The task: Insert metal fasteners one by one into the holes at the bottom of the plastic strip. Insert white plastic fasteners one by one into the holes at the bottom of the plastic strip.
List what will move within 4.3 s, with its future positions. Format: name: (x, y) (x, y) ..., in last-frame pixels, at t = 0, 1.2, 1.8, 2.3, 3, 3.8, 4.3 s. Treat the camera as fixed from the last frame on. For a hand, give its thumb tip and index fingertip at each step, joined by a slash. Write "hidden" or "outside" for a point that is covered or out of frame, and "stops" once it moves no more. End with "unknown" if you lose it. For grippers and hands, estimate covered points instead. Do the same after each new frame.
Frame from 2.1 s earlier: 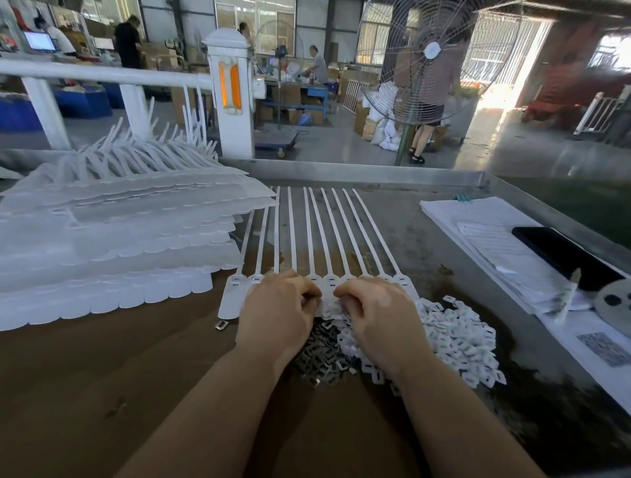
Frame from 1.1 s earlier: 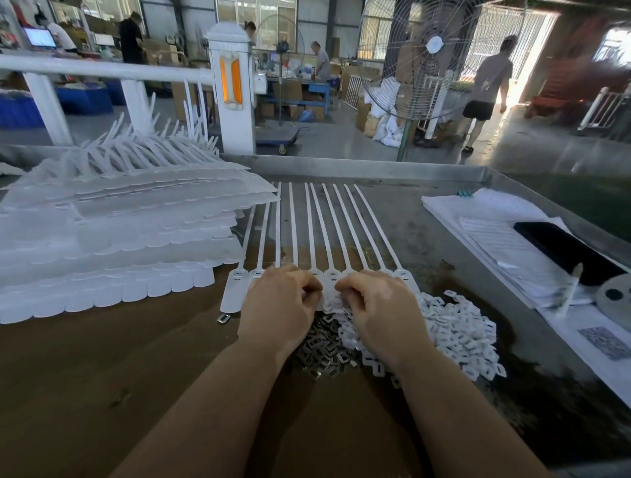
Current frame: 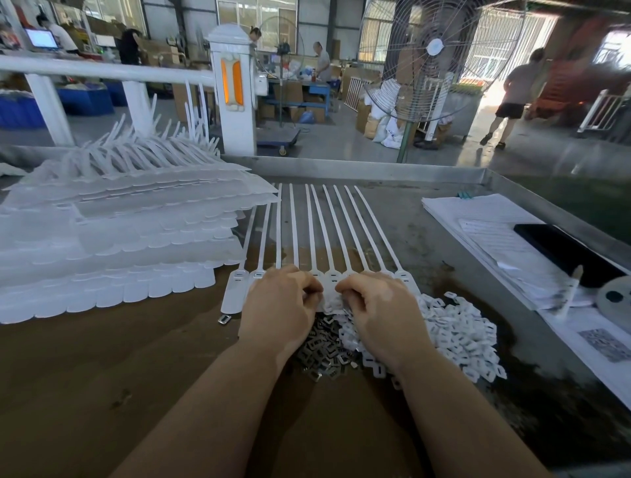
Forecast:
white plastic strip of seal ties: hidden hidden hidden hidden (149, 170) (155, 167) (164, 154)
left hand: (320, 285)/(325, 281) (327, 277)/(321, 274) (328, 279)/(322, 280) (316, 281)/(323, 275) (284, 226)/(281, 220) (217, 188)/(189, 168) (236, 186)/(208, 148)

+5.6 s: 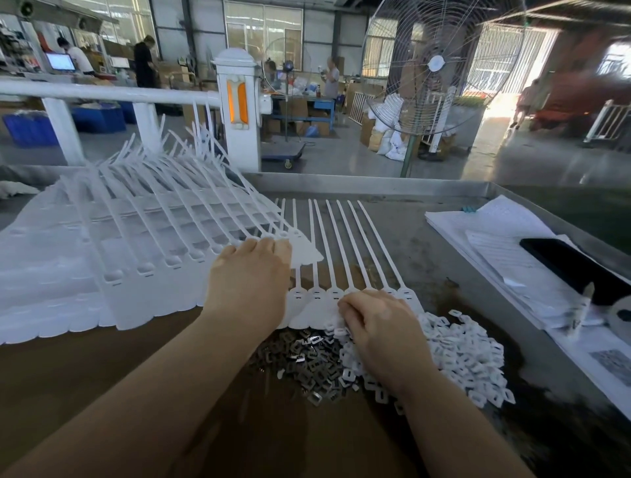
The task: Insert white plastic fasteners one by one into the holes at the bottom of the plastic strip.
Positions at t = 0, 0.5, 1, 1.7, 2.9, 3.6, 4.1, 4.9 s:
white plastic strip of seal ties: (322, 280) (322, 280) (322, 280) (322, 280) (322, 280) (322, 280) (329, 281) (351, 283)
white plastic strip of seal ties: (189, 241) (193, 244) (233, 228) (338, 216) (321, 263) (316, 269) (333, 270) (354, 273)
left hand: (283, 265)/(285, 248) (260, 271)/(269, 220) (322, 272)/(310, 213) (380, 289)/(385, 223) (353, 285)/(353, 265) (242, 252)/(238, 240) (251, 264)/(260, 249) (274, 273)/(286, 253)
right hand: (343, 300)/(338, 308) (345, 300)/(339, 308) (344, 300)/(338, 311) (343, 297)/(326, 300) (361, 303)/(373, 330) (358, 293)/(366, 318) (346, 301)/(341, 303) (347, 297)/(344, 309)

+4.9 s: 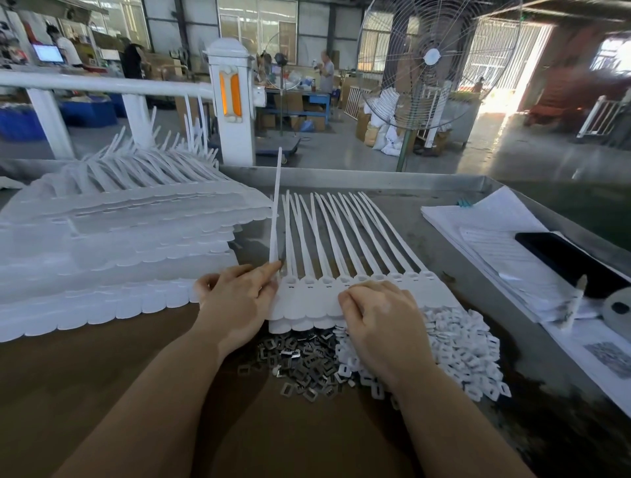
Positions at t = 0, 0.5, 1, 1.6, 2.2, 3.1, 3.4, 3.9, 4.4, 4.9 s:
left hand: (269, 269)/(281, 248) (275, 275)/(287, 253) (308, 289)/(303, 269) (322, 323)/(314, 275) (328, 332)/(321, 326) (331, 342)/(334, 337) (331, 340)/(336, 334) (329, 342)/(331, 339) (329, 344)/(337, 335) (342, 351)/(335, 341)
right hand: (343, 293)/(340, 305) (348, 290)/(350, 309) (351, 286)/(349, 305) (344, 288)/(346, 311) (339, 294)/(337, 308) (334, 298)/(328, 296) stops

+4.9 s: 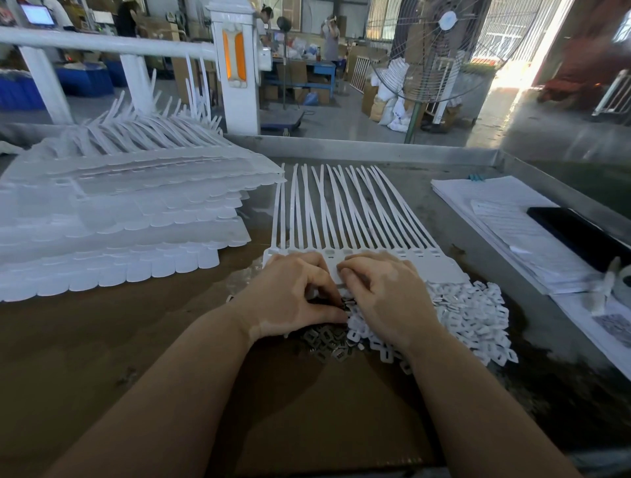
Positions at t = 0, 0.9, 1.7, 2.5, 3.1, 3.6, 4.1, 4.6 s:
small metal fastener: hidden (340, 306) (272, 252) (275, 245) (280, 245) (276, 247) (275, 253) (275, 253)
left hand: (354, 315)/(347, 306) (345, 298)/(347, 299) (286, 241)/(283, 247) (283, 247)/(283, 237) (267, 236)/(280, 232) (263, 237)/(274, 232) (270, 243)/(274, 239) (268, 243)/(274, 239)

